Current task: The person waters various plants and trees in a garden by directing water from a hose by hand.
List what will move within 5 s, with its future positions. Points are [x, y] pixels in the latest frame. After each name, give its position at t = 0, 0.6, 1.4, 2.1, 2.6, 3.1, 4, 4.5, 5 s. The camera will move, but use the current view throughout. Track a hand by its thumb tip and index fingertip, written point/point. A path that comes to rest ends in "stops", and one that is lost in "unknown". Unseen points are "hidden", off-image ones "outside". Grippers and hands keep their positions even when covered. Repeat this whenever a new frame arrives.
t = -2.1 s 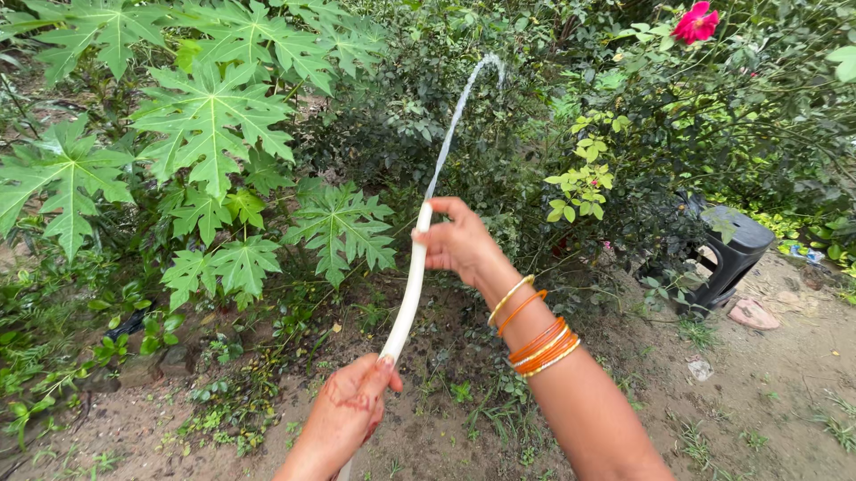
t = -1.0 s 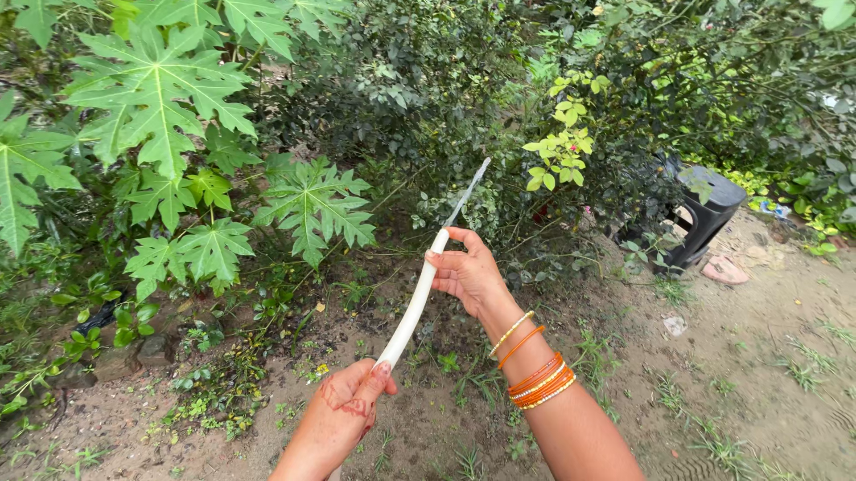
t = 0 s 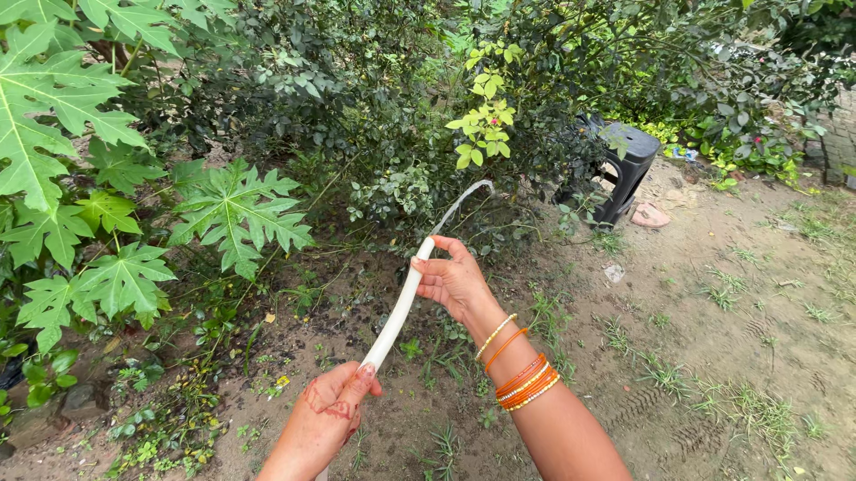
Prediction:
white garden hose: [403, 306] [355, 308] [426, 302] [480, 282] [481, 300] [480, 342] [681, 293] [651, 262] [648, 193]
left hand: [367, 372]/[375, 397] [323, 387]/[336, 409] [391, 363]/[391, 386] [439, 352]/[440, 372] unknown
right hand: [417, 261]/[430, 240] [361, 254]/[374, 232] [444, 254]/[456, 236] [504, 229]/[514, 201] [491, 250]/[499, 218] [500, 293]/[511, 254] [664, 228]/[654, 194] [633, 209]/[621, 173] [646, 142]/[643, 113]

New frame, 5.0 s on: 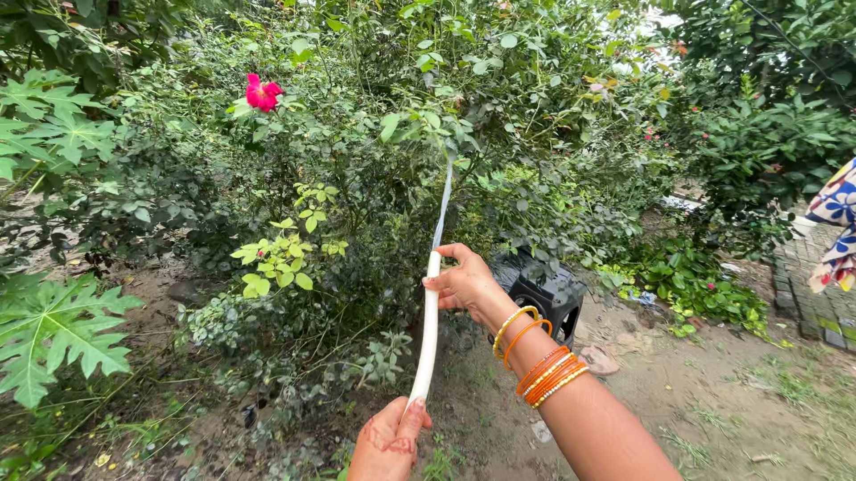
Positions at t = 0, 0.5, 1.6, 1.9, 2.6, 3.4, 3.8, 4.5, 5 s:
white garden hose: [431, 329] [442, 297] [402, 363] [409, 359] [454, 348] [456, 331] [458, 328] [445, 320] [444, 339]
left hand: [419, 402]/[423, 430] [439, 358]/[445, 381] [392, 432]/[397, 458] [396, 426]/[403, 452] [442, 402]/[446, 428] [453, 383]/[456, 408] [455, 386]/[458, 410] [443, 384]/[451, 407] [437, 397]/[443, 423]
right hand: [427, 281]/[433, 253] [438, 257]/[440, 236] [399, 320]/[399, 301] [406, 318]/[408, 297] [452, 316]/[457, 300] [452, 298]/[455, 282] [453, 291]/[454, 274] [438, 282]/[442, 262] [439, 300]/[440, 282]

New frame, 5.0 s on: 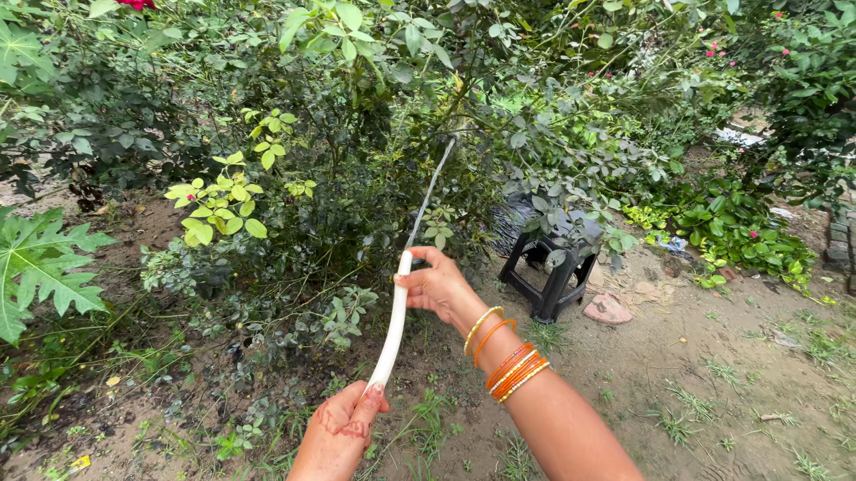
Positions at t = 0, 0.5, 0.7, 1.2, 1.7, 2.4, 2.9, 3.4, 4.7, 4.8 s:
white garden hose: [397, 321] [380, 350] [374, 353] [342, 422] outside outside outside outside outside outside
left hand: [376, 388]/[380, 416] [363, 422]/[369, 449] [354, 439]/[364, 467] outside outside outside outside outside outside outside
right hand: [400, 275]/[407, 252] [377, 306]/[381, 284] [372, 304]/[378, 277] [340, 362]/[344, 325] [193, 455]/[201, 405] outside outside outside outside outside

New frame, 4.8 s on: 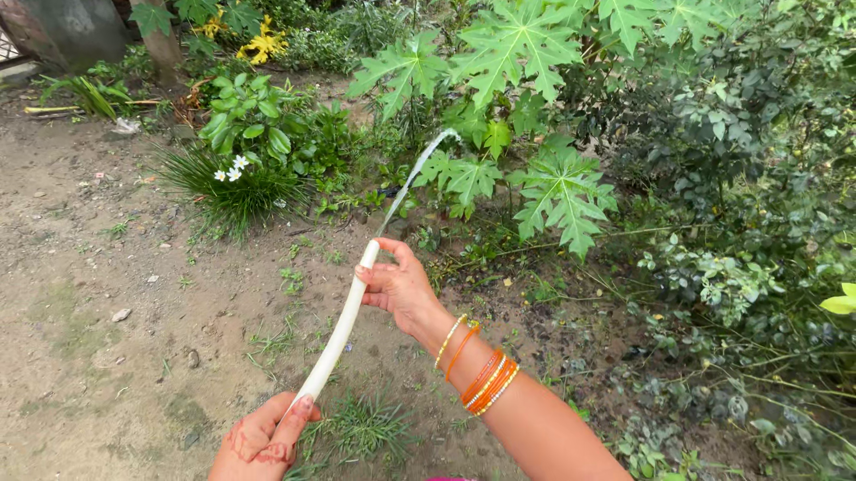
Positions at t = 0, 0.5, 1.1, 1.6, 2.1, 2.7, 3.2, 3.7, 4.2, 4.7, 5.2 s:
white garden hose: [346, 321] [358, 324] [378, 304] [402, 324] [452, 347] [404, 352] [381, 344] [472, 314] [452, 271] [361, 204] [340, 175]
left hand: [309, 405]/[310, 422] [320, 408]/[323, 423] [344, 399]/[350, 415] [358, 396]/[361, 418] [409, 397]/[404, 423] [363, 405]/[362, 429] [345, 411]/[346, 433] [441, 385]/[440, 408] [420, 336]/[428, 356] [329, 261]/[337, 286] [317, 220]/[321, 245]
right hand: [360, 270]/[376, 241] [373, 277]/[387, 249] [389, 252]/[407, 217] [421, 277]/[435, 254] [473, 314]/[486, 299] [421, 318]/[435, 302] [395, 308]/[405, 288] [486, 276]/[494, 256] [466, 230]/[469, 215] [370, 165]/[380, 144] [346, 143]/[354, 123]

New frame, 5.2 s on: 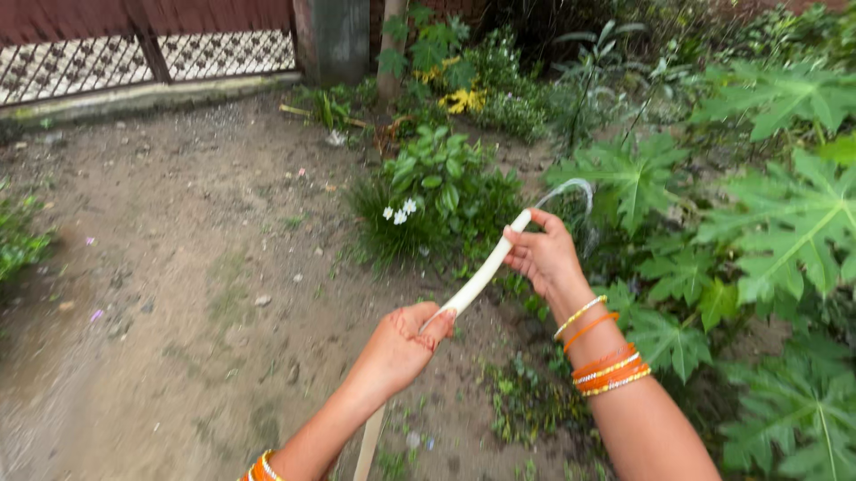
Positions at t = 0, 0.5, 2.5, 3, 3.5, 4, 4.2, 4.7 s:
white garden hose: [492, 263] [477, 167] outside outside [446, 1] [468, 9] [474, 10] [472, 20]
left hand: [451, 312]/[442, 337] [443, 191]/[428, 214] outside/[366, 6] outside [424, 3]/[420, 16] [450, 16]/[450, 28] [454, 17]/[455, 28] [454, 31]/[456, 40]
right hand: [511, 228]/[527, 208] [501, 140]/[514, 127] outside outside outside outside [485, 2]/outside [483, 9]/[489, 3]

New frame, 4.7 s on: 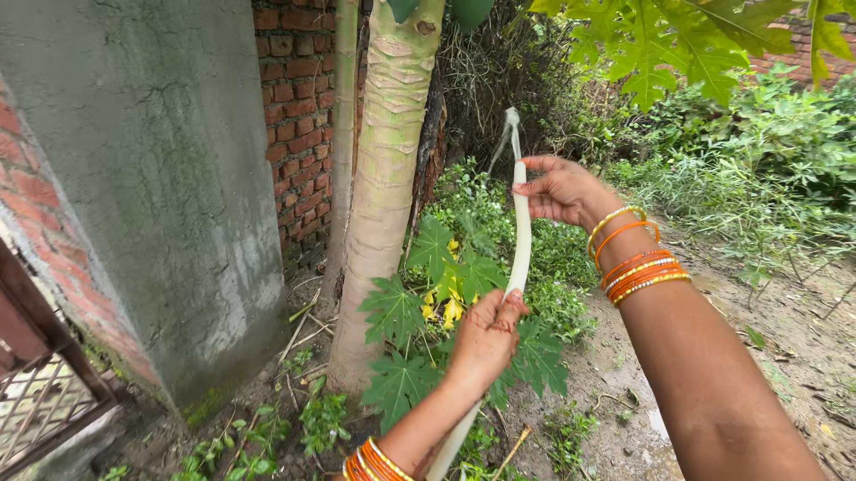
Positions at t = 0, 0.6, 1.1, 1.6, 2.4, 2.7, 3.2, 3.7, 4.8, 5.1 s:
white garden hose: [523, 230] [519, 236] [513, 245] [505, 259] [514, 263] [513, 265] [511, 267] [509, 274] [478, 293] [477, 293]
left hand: [518, 296]/[525, 317] [514, 300]/[526, 319] [519, 306]/[529, 326] [511, 324]/[522, 344] [519, 334]/[530, 355] [516, 334]/[527, 356] [514, 334]/[526, 355] [512, 336]/[521, 359] [486, 352]/[498, 371] [485, 351]/[497, 371]
right hand: [520, 184]/[519, 164] [515, 196]/[518, 175] [503, 206]/[498, 187] [494, 219]/[490, 199] [502, 222]/[498, 198] [501, 224]/[497, 201] [500, 228]/[496, 205] [497, 235]/[495, 212] [464, 260]/[462, 238] [462, 261]/[460, 240]

